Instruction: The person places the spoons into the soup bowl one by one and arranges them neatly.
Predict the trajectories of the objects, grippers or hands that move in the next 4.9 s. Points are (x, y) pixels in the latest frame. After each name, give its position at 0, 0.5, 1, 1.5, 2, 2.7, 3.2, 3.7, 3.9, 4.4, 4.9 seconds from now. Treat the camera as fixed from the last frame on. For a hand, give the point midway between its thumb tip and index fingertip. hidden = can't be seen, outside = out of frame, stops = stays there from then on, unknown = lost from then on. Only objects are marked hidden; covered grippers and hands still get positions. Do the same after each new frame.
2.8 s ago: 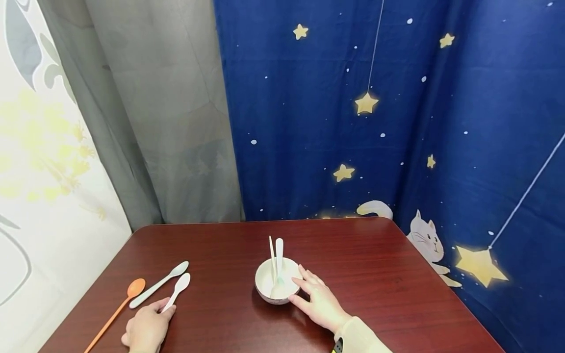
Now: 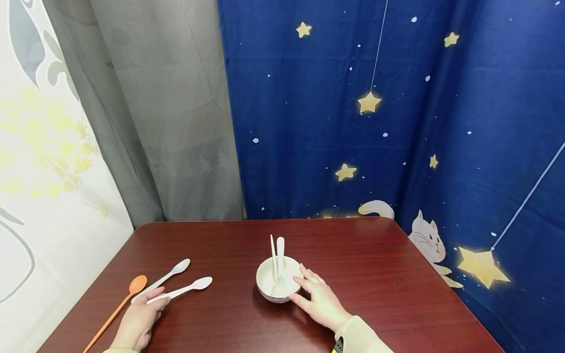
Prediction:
white plastic spoon: (179, 291) (180, 289) (180, 288) (180, 286) (183, 282) (200, 270) (213, 262) (231, 252) (237, 251) (252, 255) (261, 259)
left hand: (163, 295) (156, 291) (153, 288) (155, 287) (158, 284) (174, 266) (188, 254) (207, 242) (214, 240) (233, 240) (246, 241)

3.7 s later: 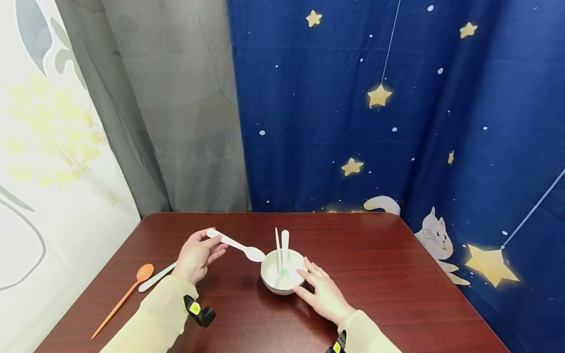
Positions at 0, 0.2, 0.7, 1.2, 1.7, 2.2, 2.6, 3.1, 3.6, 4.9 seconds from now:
white plastic spoon: (236, 244) (241, 243) (256, 248) (264, 251) (270, 255) (273, 256) (275, 257) stops
left hand: (212, 233) (219, 231) (237, 232) (251, 234) (260, 237) (265, 240) (267, 240) (267, 242) (269, 243) (248, 239)

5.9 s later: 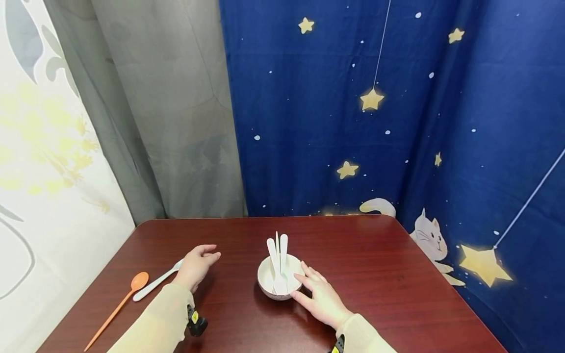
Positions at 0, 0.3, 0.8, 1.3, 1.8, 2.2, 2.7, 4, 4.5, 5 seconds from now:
pale blue plastic spoon: (162, 278) (162, 278) (162, 278) (170, 274) (166, 276) (165, 277) (166, 278) hidden (180, 277) (176, 271)
left hand: (213, 251) (195, 253) (171, 262) (164, 276) (160, 277) (157, 280) (154, 284) unknown

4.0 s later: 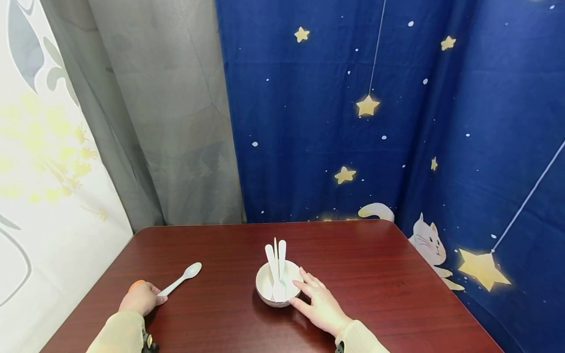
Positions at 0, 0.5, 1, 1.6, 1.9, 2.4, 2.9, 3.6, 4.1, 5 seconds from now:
pale blue plastic spoon: hidden (175, 284) (172, 279) (170, 274) (169, 273) (171, 273) (172, 273) (180, 265) (194, 261) (228, 261)

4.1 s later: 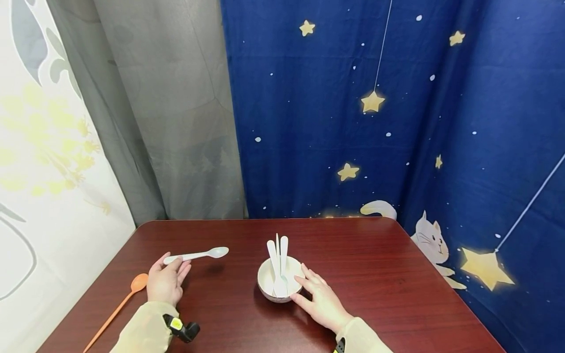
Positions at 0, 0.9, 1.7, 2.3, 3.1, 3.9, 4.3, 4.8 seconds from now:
pale blue plastic spoon: (196, 255) (230, 256) (253, 264) (265, 269) (270, 268) stops
left hand: (168, 255) (205, 247) (237, 248) (253, 249) (257, 250) (250, 248) (242, 247) (230, 248)

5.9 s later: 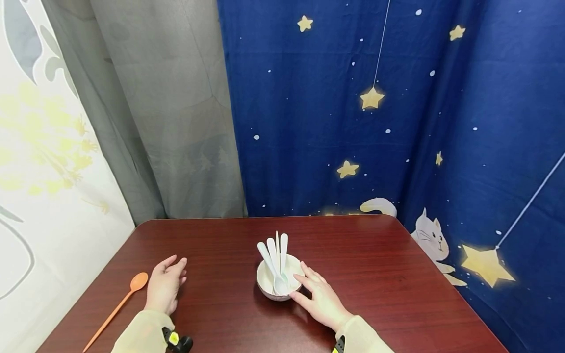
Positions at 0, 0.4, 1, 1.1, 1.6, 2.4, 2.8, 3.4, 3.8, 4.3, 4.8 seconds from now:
long orange spoon: (115, 312) (115, 312) (115, 312) (115, 312) (115, 312) (117, 308) (128, 303) (113, 305) (121, 298) (138, 289) (149, 290)
left hand: (173, 258) (148, 267) (120, 279) (116, 281) (102, 290) (121, 301) (130, 297) (130, 299) (135, 292) (143, 286) (144, 293)

